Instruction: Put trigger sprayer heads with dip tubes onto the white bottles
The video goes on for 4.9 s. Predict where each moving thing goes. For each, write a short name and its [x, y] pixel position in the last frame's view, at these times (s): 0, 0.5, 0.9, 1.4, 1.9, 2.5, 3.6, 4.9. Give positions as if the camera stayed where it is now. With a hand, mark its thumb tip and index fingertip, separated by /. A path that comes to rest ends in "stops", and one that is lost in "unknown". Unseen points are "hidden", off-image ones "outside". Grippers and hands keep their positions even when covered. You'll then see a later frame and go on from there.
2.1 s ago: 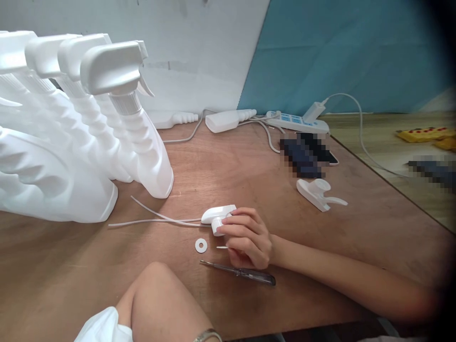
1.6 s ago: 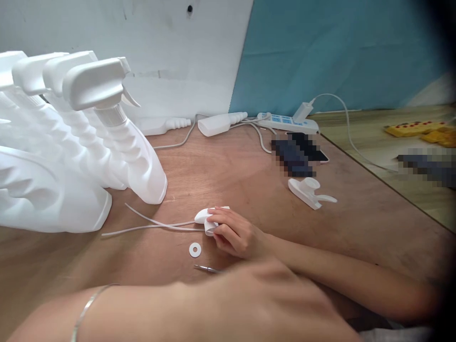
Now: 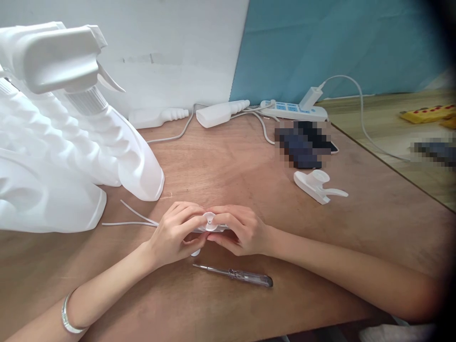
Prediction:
white trigger sprayer head: [210, 225] [213, 222] [213, 222] [213, 224] [199, 199] [193, 203] [202, 216] [199, 218]
thin translucent dip tube: [139, 223] [139, 223] [139, 223] [139, 223] [139, 223] [171, 221] [241, 178] [207, 151]
white ring gasket: [209, 221] [213, 220] [211, 223] [208, 224] [186, 203] [185, 203] hidden hidden
left hand: [203, 229]/[210, 223] [203, 226]/[214, 222] [203, 228]/[211, 227] [202, 231]/[208, 221] [188, 215]/[189, 204] [191, 212]/[186, 203] [200, 223]/[203, 212] [200, 224]/[200, 219]
right hand: [213, 236]/[209, 222] [213, 233]/[211, 222] [213, 230]/[212, 230] [209, 239]/[212, 218] [207, 250]/[200, 245] [219, 207]/[218, 209] [205, 204]/[207, 208] [201, 217]/[203, 210]

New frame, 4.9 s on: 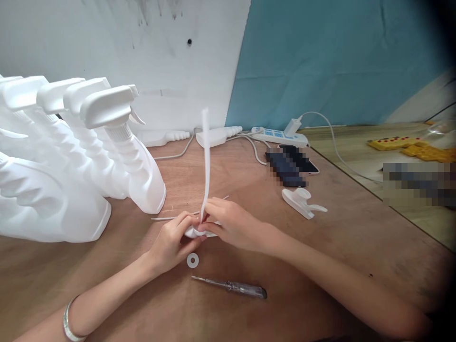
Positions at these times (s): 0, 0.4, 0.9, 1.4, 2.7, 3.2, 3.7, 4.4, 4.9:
white trigger sprayer head: [198, 231] [196, 230] [190, 232] [190, 233] [173, 221] [175, 223] [174, 223] [178, 219] [176, 223]
white plastic bottle: [215, 137] [215, 137] [236, 108] [273, 92] [232, 183] [234, 186] [242, 188] [238, 185] [242, 186]
thin translucent dip tube: [207, 171] [203, 167] [207, 174] [207, 176] [211, 206] hidden hidden hidden hidden
left hand: [200, 235]/[199, 231] [196, 229]/[193, 216] [194, 224]/[191, 220] [195, 225]/[192, 221] [178, 203]/[180, 212] [181, 207]/[181, 215] [181, 206]/[180, 215] [188, 214]/[183, 210] [186, 212]/[186, 210]
right hand: [201, 228]/[202, 222] [223, 149]/[210, 140] [240, 112]/[250, 89] [292, 81]/[307, 69] [263, 188]/[271, 173] [277, 181]/[267, 170] [273, 188]/[274, 175] [276, 178]/[275, 184] [275, 189]/[280, 181]

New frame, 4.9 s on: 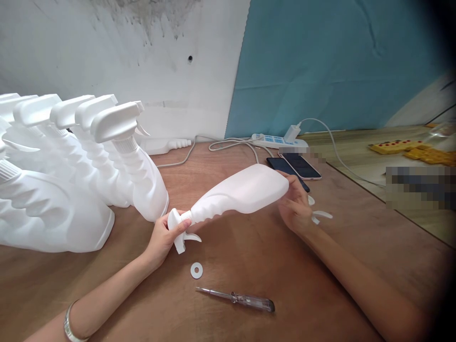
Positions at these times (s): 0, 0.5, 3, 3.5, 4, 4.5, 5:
white trigger sprayer head: [179, 231] [189, 239] [248, 144] [124, 154] [38, 150] [27, 156] [29, 152]
white plastic bottle: [244, 193] [253, 193] [234, 218] [147, 264] [109, 228] [90, 208] [99, 216]
left hand: [189, 219]/[189, 218] [199, 225]/[198, 225] unknown
right hand: [277, 195]/[282, 187] [294, 187]/[287, 167] [218, 143]/[240, 162] unknown

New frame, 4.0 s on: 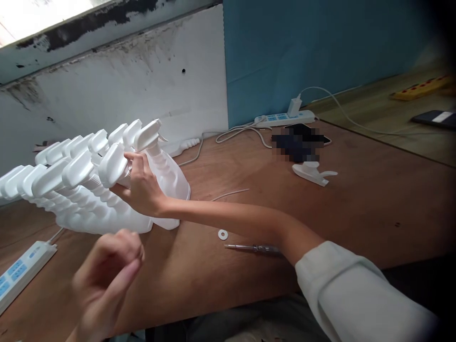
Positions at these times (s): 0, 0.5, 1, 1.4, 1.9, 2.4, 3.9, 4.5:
white trigger sprayer head: [312, 173] [312, 173] [312, 173] [312, 173] [312, 173] [292, 184] [216, 216] [217, 216]
white plastic bottle: [157, 211] [143, 199] [149, 201] stops
white ring gasket: [223, 235] [223, 235] [223, 235] [223, 235] [223, 235] [226, 235] [214, 217] [215, 217]
right hand: [102, 186]/[122, 154] [136, 200]/[134, 174] [166, 209]/[174, 174] [178, 204]/[189, 166] [259, 175]/[264, 155] [290, 186]/[292, 179] [219, 221]/[216, 214] [220, 221]/[215, 214]

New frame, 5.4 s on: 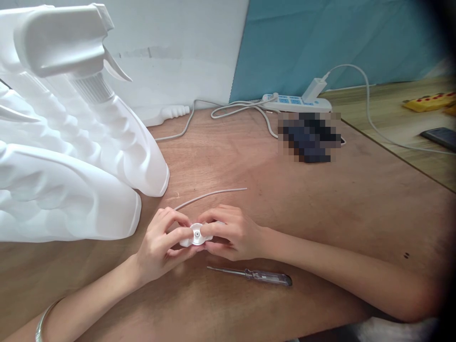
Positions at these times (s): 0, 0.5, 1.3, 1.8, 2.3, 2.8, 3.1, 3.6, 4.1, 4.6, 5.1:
white trigger sprayer head: [197, 235] [198, 234] [198, 236] [201, 233] [199, 227] [198, 223] [203, 228] [204, 225] [184, 231] [187, 229] [188, 227]
thin translucent dip tube: [208, 194] [208, 194] [208, 194] [208, 194] [208, 194] [198, 191] [190, 179] [235, 169] [230, 178] [235, 173] [249, 182]
white ring gasket: [197, 234] [197, 233] [197, 235] [197, 233] [193, 227] [192, 219] [196, 224] [198, 220] hidden hidden hidden
left hand: [195, 240]/[197, 236] [194, 240]/[196, 240] [195, 240]/[197, 238] [194, 241]/[199, 231] [190, 236]/[196, 225] [189, 231]/[192, 220] [192, 236]/[197, 225] [191, 232]/[195, 219] [181, 215]/[181, 209] [184, 218]/[183, 210] [192, 222]/[188, 208]
right hand: [205, 242]/[197, 235] [205, 241]/[200, 238] [204, 242]/[198, 238] [202, 246]/[202, 226] [216, 215]/[211, 196] [221, 191]/[225, 193] [227, 191]/[227, 192] [220, 189]/[223, 196] [221, 188]/[224, 193] [220, 187]/[224, 192] [211, 210]/[222, 203]

